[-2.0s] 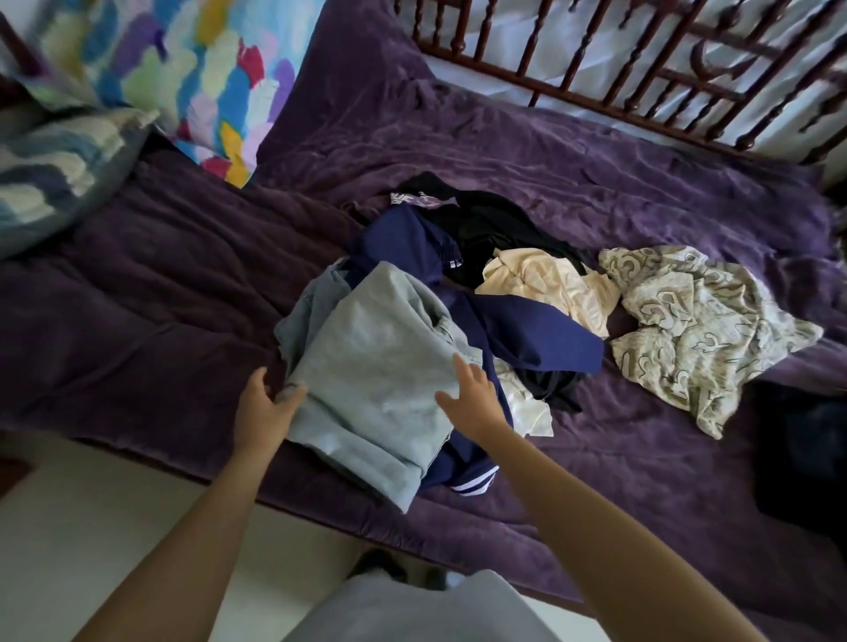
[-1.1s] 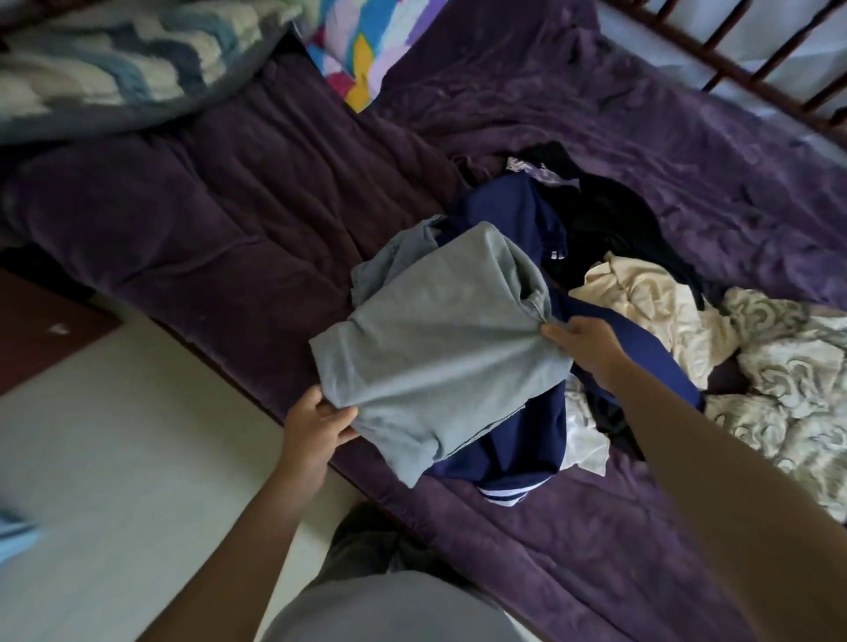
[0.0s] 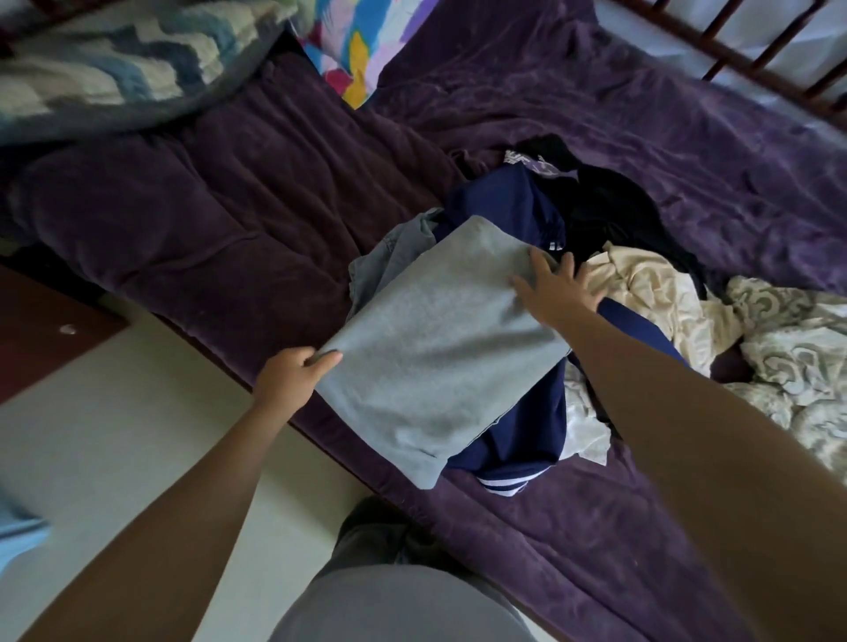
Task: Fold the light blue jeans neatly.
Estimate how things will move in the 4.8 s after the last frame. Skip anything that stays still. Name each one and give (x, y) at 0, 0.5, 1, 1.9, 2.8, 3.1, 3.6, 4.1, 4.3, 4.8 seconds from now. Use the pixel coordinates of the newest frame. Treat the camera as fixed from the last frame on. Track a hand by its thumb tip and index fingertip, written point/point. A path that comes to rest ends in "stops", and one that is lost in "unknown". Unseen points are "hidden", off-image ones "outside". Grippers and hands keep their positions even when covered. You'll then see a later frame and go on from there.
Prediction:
light blue jeans: (443, 347) (449, 336) (453, 325) (524, 325) (774, 393) outside outside outside outside outside
left hand: (336, 350)/(312, 378) (381, 451)/(420, 387) (348, 385)/(414, 365) (491, 406)/(517, 357) outside outside outside outside outside outside
right hand: (515, 278)/(531, 247) (405, 507)/(422, 441) (397, 501)/(426, 415) (538, 481)/(579, 391) outside outside outside outside outside outside

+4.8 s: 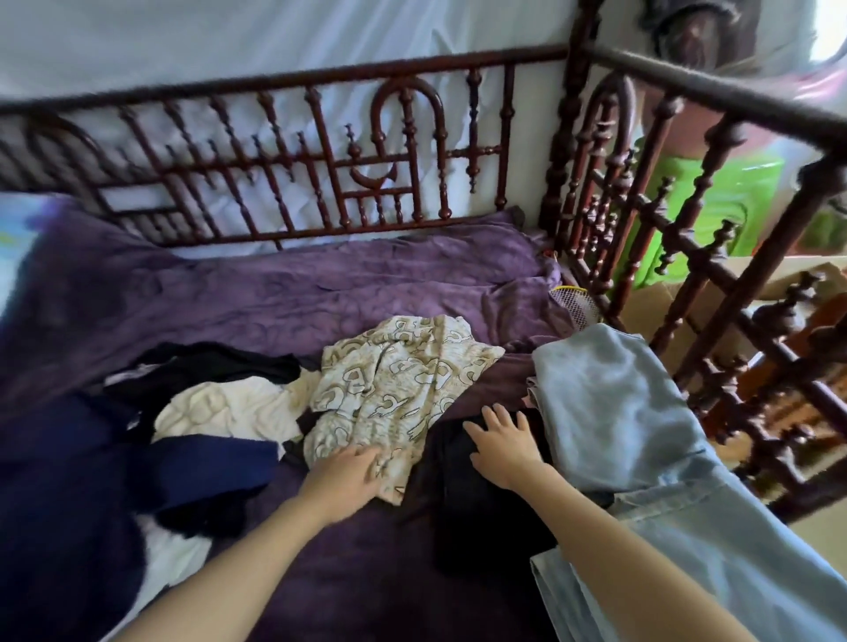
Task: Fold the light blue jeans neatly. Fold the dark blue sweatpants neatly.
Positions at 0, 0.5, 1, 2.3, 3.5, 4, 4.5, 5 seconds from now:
dark blue sweatpants with white stripes: (86, 496) (86, 496) (86, 496) (80, 488) (9, 502) outside (20, 464) (47, 525)
left hand: (382, 469)/(383, 438) outside outside outside outside outside outside outside
right hand: (473, 447)/(464, 414) (218, 464)/(189, 409) outside outside outside outside outside (55, 467)/(49, 463)

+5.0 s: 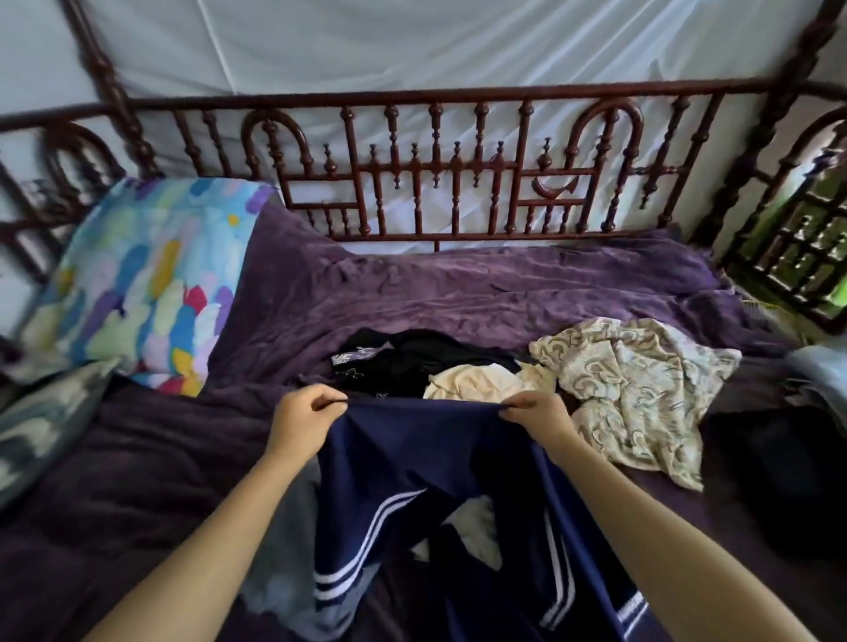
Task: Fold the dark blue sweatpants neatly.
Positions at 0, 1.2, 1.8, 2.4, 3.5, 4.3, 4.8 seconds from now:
dark blue sweatpants with white stripes: (450, 477) (450, 519) (448, 487) (452, 468) (404, 373) (445, 266) (482, 358)
left hand: (337, 408)/(342, 404) (406, 553)/(405, 524) (455, 508)/(436, 442) (446, 376)/(445, 362) (402, 278)/(393, 241) (295, 44)/(273, 14) (361, 265)/(388, 243)
right hand: (500, 418)/(497, 413) (523, 604)/(548, 581) (539, 407)/(530, 406) (493, 297)/(509, 306) (451, 108)/(466, 142) outside (674, 163)/(677, 178)

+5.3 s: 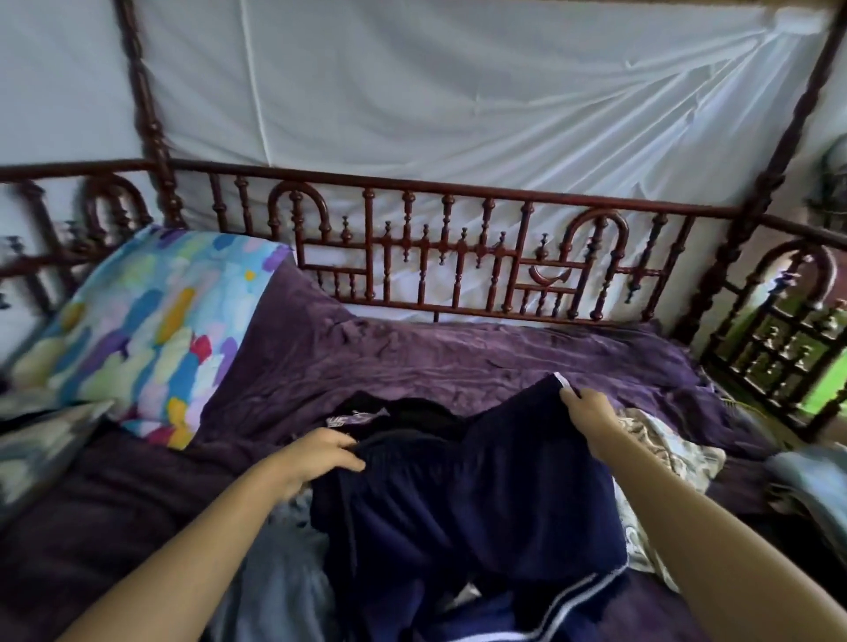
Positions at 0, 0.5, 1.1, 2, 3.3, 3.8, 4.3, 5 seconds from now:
dark blue sweatpants with white stripes: (470, 529) (261, 518) (284, 585) (300, 586) (348, 554) (343, 570) (385, 556) (369, 534)
left hand: (360, 471)/(370, 474) (13, 474)/(37, 464) (236, 609)/(219, 586) (370, 591)/(386, 547) (384, 473)/(376, 448) (358, 546)/(354, 501) (377, 501)/(379, 497) outside/(354, 594)
right hand: (562, 391)/(557, 407) (260, 377)/(276, 359) (397, 630)/(417, 582) outside/(468, 598) (507, 475)/(511, 465) (506, 615)/(537, 581) (587, 561)/(593, 574) (451, 566)/(459, 561)

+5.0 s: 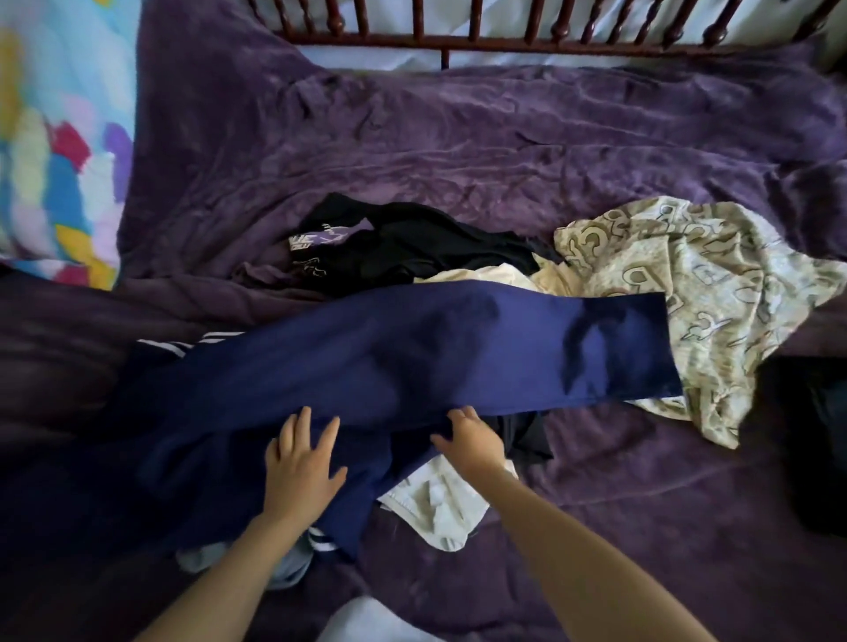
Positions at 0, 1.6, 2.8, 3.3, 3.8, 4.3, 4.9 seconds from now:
dark blue sweatpants with white stripes: (337, 397) (332, 454) (346, 443) (358, 445) (358, 455) (395, 433) (374, 453)
left hand: (334, 526)/(325, 458) (321, 609)/(308, 548) (311, 611)/(295, 580) (365, 560)/(353, 537) (396, 512)/(392, 476) (382, 458)/(377, 416) (369, 451)/(365, 427)
right hand: (437, 431)/(450, 420) (654, 559)/(663, 553) (699, 617)/(725, 625) (730, 588)/(750, 606) (719, 505)/(723, 521) (700, 529)/(732, 540) (755, 576)/(759, 585)

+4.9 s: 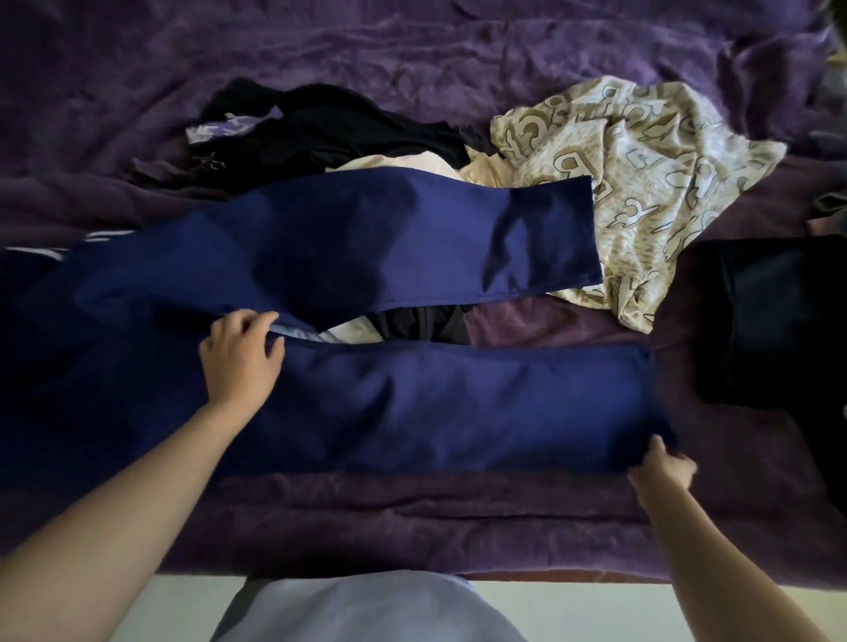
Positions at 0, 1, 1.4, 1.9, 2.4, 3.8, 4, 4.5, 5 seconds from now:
dark blue sweatpants with white stripes: (278, 347) (222, 347) (200, 358) (182, 352) (218, 343) (32, 353) (54, 372) (92, 403) (149, 425)
left hand: (271, 345)/(267, 321) outside outside outside outside/(6, 288) outside outside outside outside
right hand: (653, 442)/(657, 451) (250, 393)/(273, 354) (4, 366)/(13, 312) (71, 337)/(79, 292) (87, 289)/(111, 252) (60, 345)/(12, 269) (9, 400)/(84, 333) (114, 423)/(100, 411) (188, 476)/(194, 443)

